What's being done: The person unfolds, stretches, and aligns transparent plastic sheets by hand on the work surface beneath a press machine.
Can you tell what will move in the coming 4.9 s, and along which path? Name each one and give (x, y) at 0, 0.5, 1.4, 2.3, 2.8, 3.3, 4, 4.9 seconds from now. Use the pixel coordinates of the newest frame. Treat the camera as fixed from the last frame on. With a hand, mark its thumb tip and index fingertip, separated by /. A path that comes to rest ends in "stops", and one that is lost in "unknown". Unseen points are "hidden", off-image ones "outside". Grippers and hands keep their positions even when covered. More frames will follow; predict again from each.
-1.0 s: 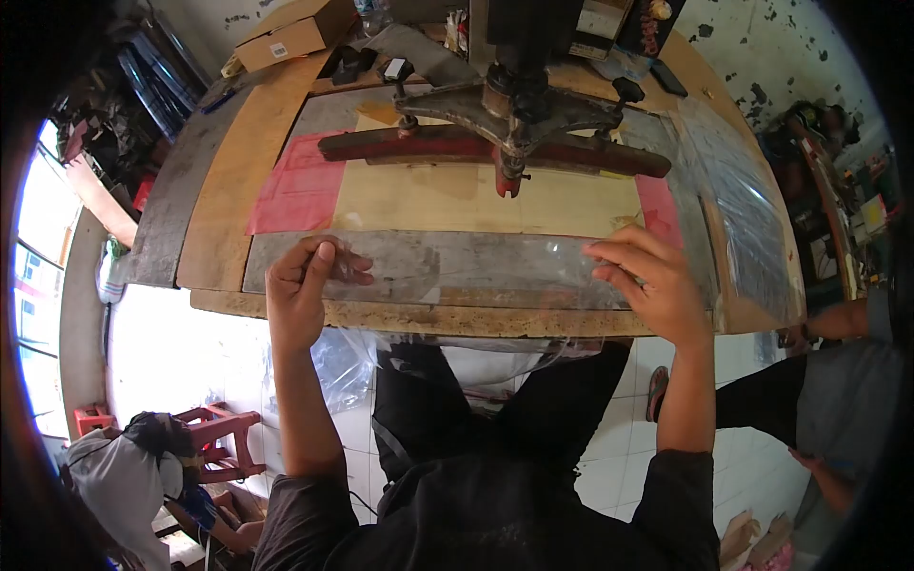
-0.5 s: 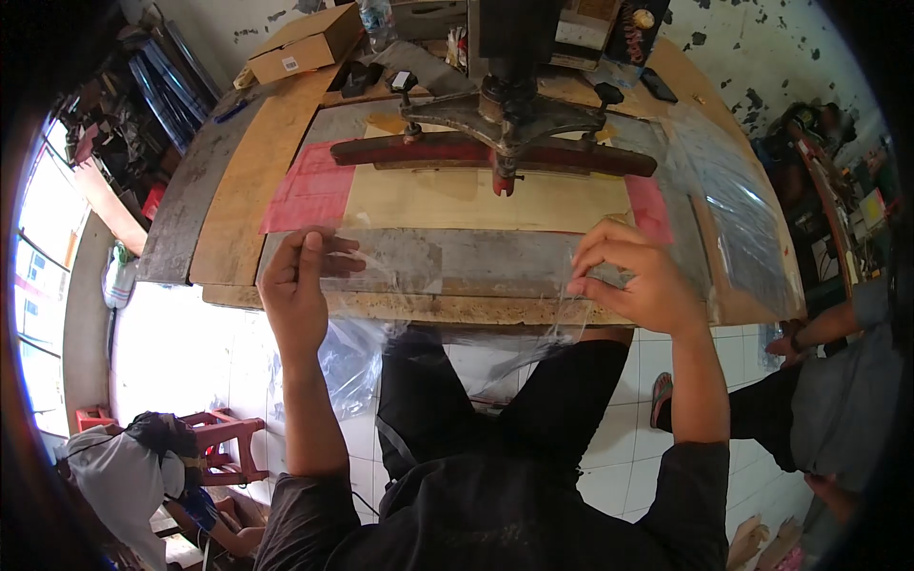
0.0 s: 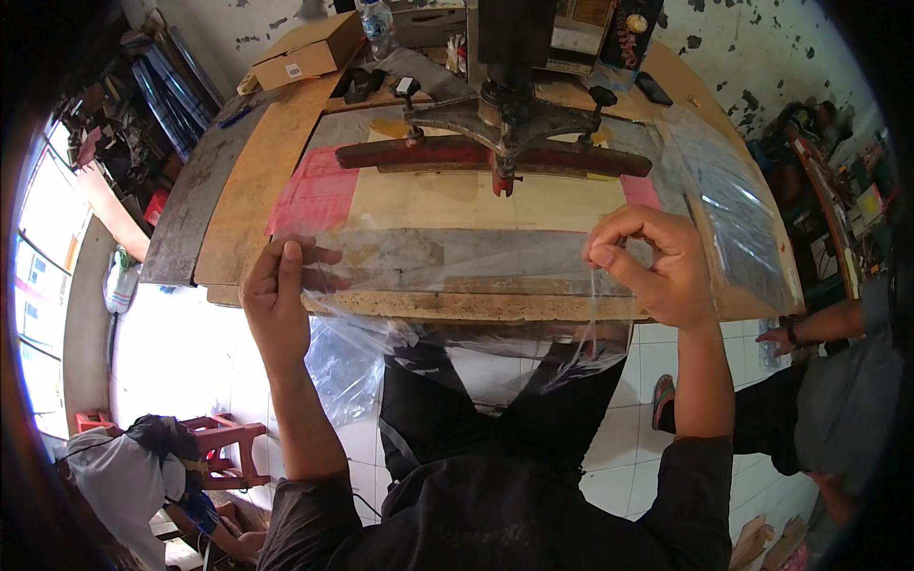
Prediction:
transparent plastic sheet: (457, 303) (453, 299) (451, 302) (453, 291) (458, 294) (461, 297) (493, 291) (498, 302)
left hand: (289, 241)/(311, 241) (277, 254)/(298, 254) (273, 258)/(293, 258) (290, 258)/(309, 260) (294, 260)/(314, 261) (313, 253)/(331, 258) (384, 220)/(398, 230) (379, 256)/(386, 260)
right hand: (594, 259)/(597, 255) (590, 262)/(592, 249) (588, 264)/(587, 256) (579, 236)/(576, 226) (583, 236)/(584, 213) (600, 234)/(602, 220) (619, 215)/(619, 206) (600, 246)/(600, 250)

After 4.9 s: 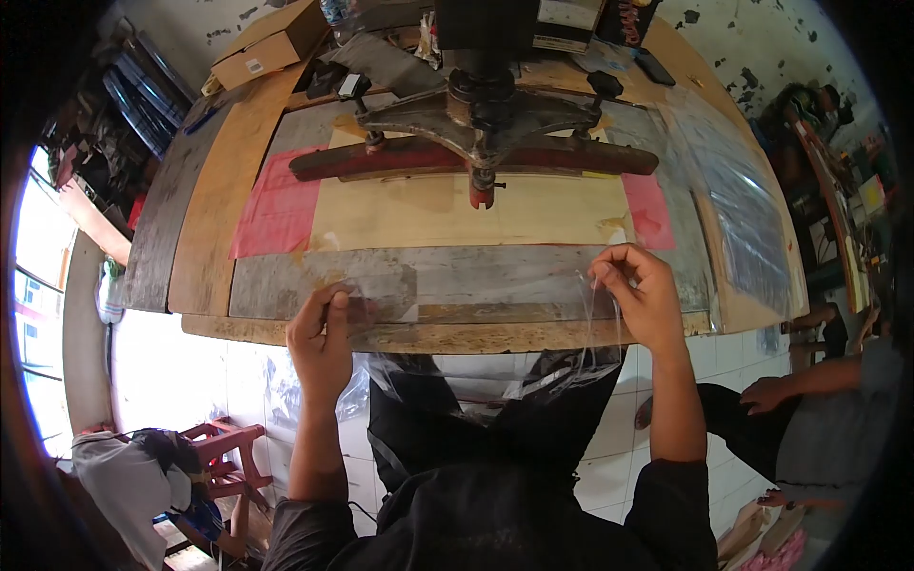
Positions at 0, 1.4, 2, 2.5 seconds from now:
transparent plastic sheet: (478, 340) (487, 324) (488, 284) (494, 271)
left hand: (341, 292)/(350, 292) (361, 242)/(361, 244) (375, 208)/(378, 194) (379, 219)/(382, 204)
right hand: (598, 267)/(598, 269) (595, 210)/(600, 210) (579, 195)/(585, 189) (595, 211)/(587, 200)

